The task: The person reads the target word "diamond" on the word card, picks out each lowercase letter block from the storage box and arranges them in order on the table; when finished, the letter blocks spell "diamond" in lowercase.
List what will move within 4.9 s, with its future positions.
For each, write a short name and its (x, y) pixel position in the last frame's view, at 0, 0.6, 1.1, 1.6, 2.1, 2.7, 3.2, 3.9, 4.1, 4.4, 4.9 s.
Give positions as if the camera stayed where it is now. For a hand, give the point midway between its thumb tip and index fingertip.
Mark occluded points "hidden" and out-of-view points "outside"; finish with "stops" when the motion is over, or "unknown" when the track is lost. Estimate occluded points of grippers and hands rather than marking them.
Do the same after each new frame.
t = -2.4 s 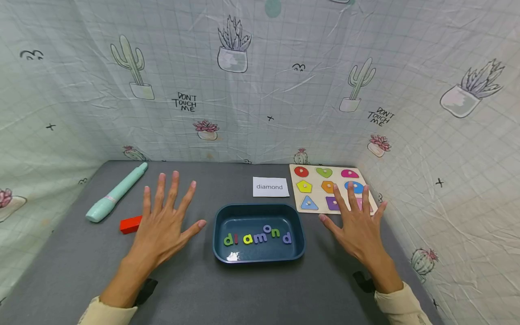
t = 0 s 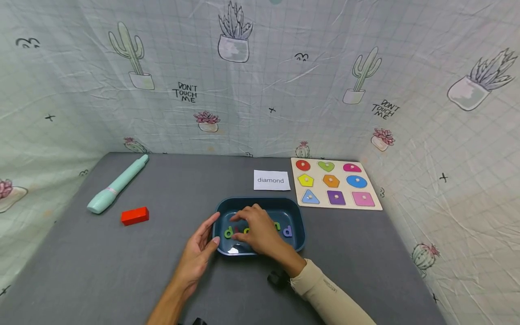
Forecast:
green letter d: (228, 233) (228, 233) (229, 231) (242, 224) (280, 214) (314, 216) (312, 223) stops
right hand: (229, 230) (224, 234) (225, 232) (238, 227) (277, 216) (312, 218) (311, 226) (295, 215) (279, 218) (253, 225) (233, 233)

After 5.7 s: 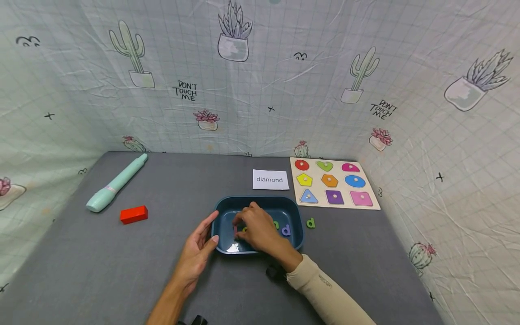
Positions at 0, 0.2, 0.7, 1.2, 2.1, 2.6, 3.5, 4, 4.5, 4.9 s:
red letter i: (236, 230) (237, 228) (242, 225) (253, 222) (285, 216) (302, 214) (321, 217) (320, 220) stops
right hand: (231, 231) (233, 229) (239, 226) (250, 223) (282, 217) (300, 214) (318, 218) (318, 221) (318, 222) (316, 217)

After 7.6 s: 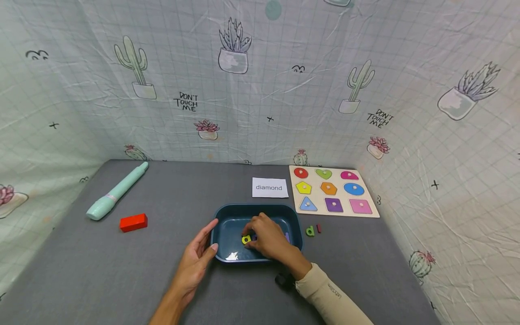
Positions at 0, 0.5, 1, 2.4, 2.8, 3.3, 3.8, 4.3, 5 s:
yellow letter a: (246, 239) (246, 235) (252, 230) (292, 224) (302, 223) (317, 225) (325, 226) (328, 228) (328, 230)
right hand: (241, 242) (241, 237) (249, 233) (289, 226) (299, 226) (315, 227) (323, 228) (326, 231) (326, 233)

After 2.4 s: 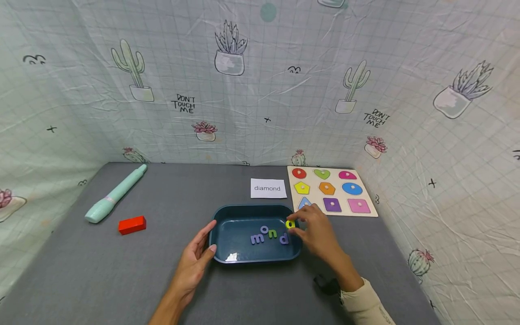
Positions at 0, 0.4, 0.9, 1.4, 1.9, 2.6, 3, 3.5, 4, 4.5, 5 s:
yellow letter a: (290, 224) (300, 223) (314, 225) (323, 226) (326, 228) stops
right hand: (287, 226) (297, 226) (312, 227) (321, 228) (324, 230) (324, 233) (320, 226) (310, 224) (293, 228) (278, 232) (264, 235)

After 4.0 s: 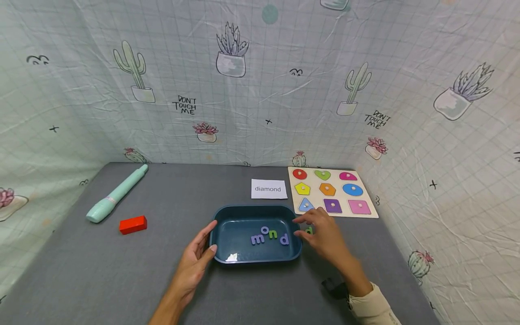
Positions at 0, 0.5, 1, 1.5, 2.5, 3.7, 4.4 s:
purple letter m: (258, 239) (258, 239) (258, 239) (258, 239) (257, 240) (257, 227) (285, 221)
right hand: (293, 229) (279, 233) (265, 236) (253, 236) (254, 242) (255, 229) (283, 223)

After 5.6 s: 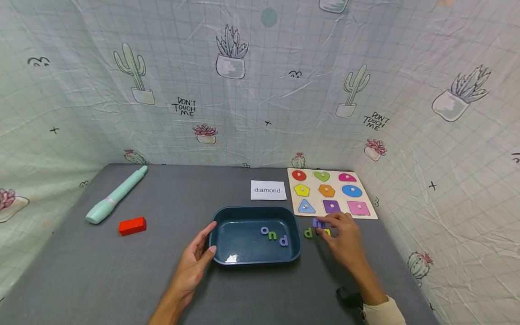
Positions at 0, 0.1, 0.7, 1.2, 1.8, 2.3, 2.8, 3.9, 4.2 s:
purple letter m: (318, 223) (322, 223) (338, 225) (339, 232) (339, 235) (339, 234) hidden (340, 234) (340, 234)
right hand: (317, 225) (321, 225) (337, 227) (339, 235) (337, 238) (337, 237) (331, 228) (294, 225) (282, 228)

